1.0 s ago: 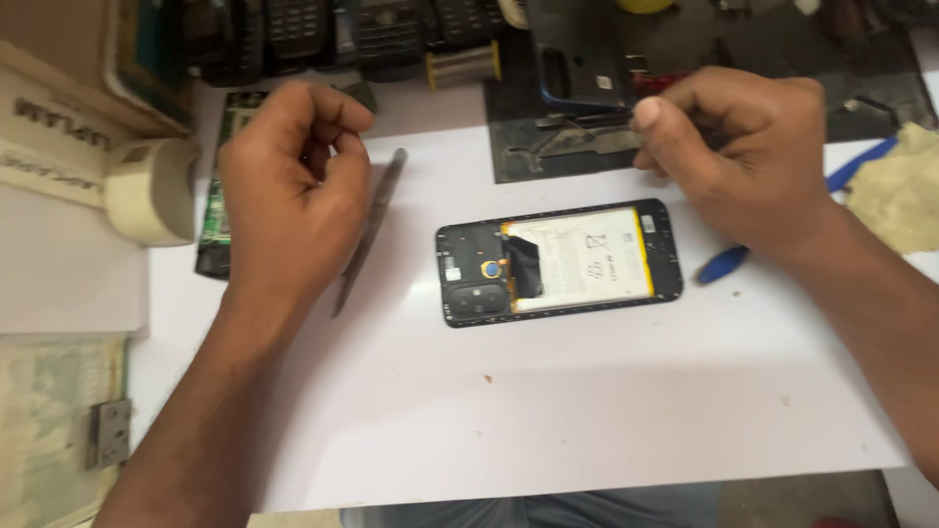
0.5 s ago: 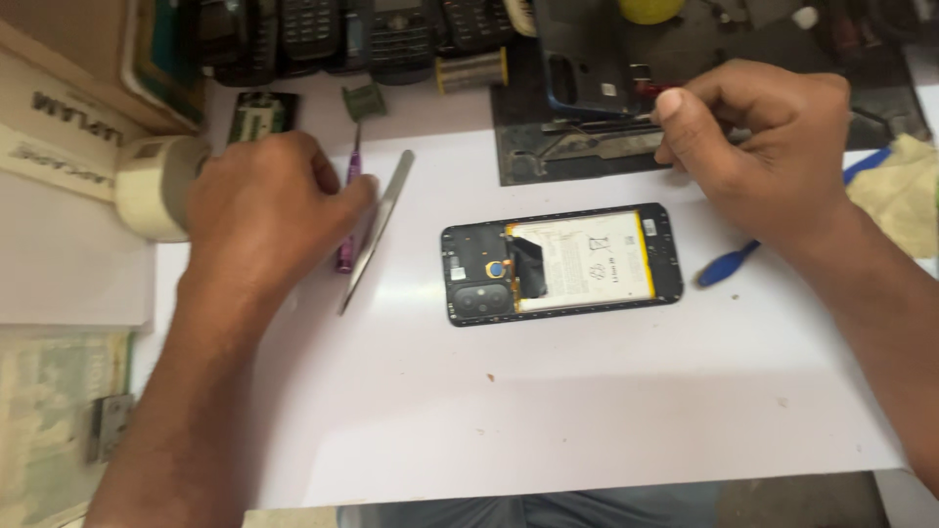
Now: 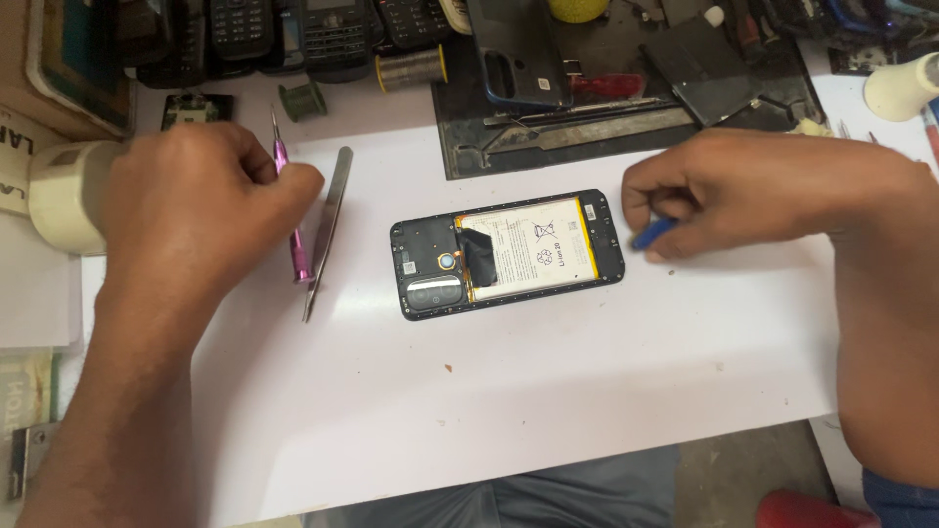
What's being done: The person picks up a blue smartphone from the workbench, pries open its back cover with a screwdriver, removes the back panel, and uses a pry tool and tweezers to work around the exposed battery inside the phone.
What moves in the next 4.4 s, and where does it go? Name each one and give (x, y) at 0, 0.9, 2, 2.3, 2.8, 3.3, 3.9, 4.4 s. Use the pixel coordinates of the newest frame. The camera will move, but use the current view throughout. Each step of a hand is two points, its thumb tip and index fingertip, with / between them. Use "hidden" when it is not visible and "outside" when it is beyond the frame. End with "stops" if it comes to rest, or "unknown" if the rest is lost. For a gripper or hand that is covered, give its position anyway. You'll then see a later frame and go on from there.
blue long-handled tool: (690, 214) (638, 146) (561, 250) (482, 231) (494, 182) (527, 157) (521, 157) (568, 179)
purple precision screwdriver: (289, 198) (378, 199) (412, 190) (401, 184) (366, 167) (385, 182) (340, 153) (408, 197)
opened smartphone with exposed battery: (508, 254) (513, 250) (516, 244) (510, 241) (499, 231) (504, 233) stops
left hand: (292, 182)/(262, 186) (404, 244)/(386, 200) (431, 250)/(405, 217) (402, 213)/(410, 208) (370, 208)/(357, 167) (436, 251)/(372, 182) (411, 203)/(336, 169) (443, 234)/(407, 192)
right hand: (653, 258)/(651, 227) (584, 170)/(554, 143) (512, 301)/(482, 286) (456, 273)/(419, 261) (481, 215)/(432, 198) (488, 180)/(457, 166) (490, 177)/(462, 154) (532, 199)/(504, 181)

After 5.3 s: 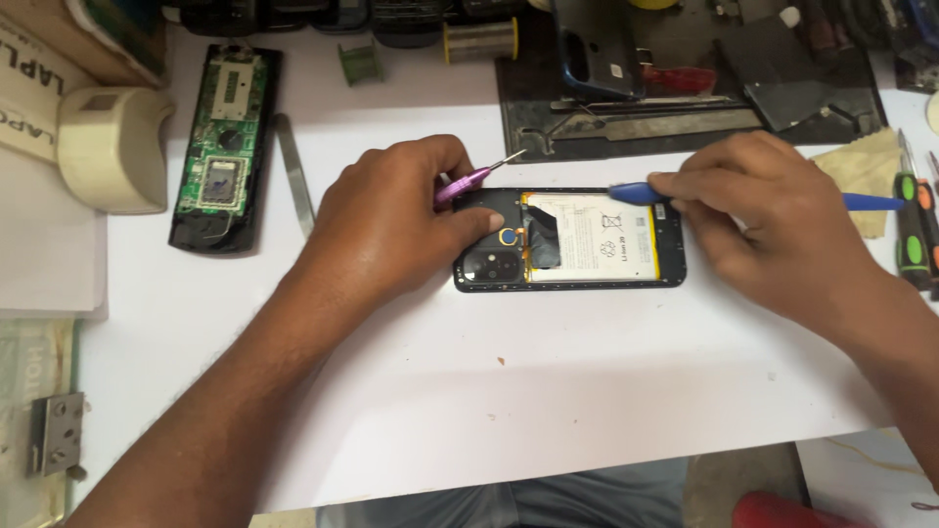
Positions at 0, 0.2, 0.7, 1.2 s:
blue long-handled tool: (756, 198) (785, 208) (777, 234) (788, 221)
purple precision screwdriver: (461, 185) (456, 180) (514, 206) (514, 204)
left hand: (492, 226)/(460, 194) (485, 227)/(460, 190) (538, 306)/(516, 184) (536, 306)/(516, 185)
right hand: (687, 210)/(656, 182) (718, 216)/(688, 187) (727, 249)/(690, 219) (732, 237)/(699, 210)

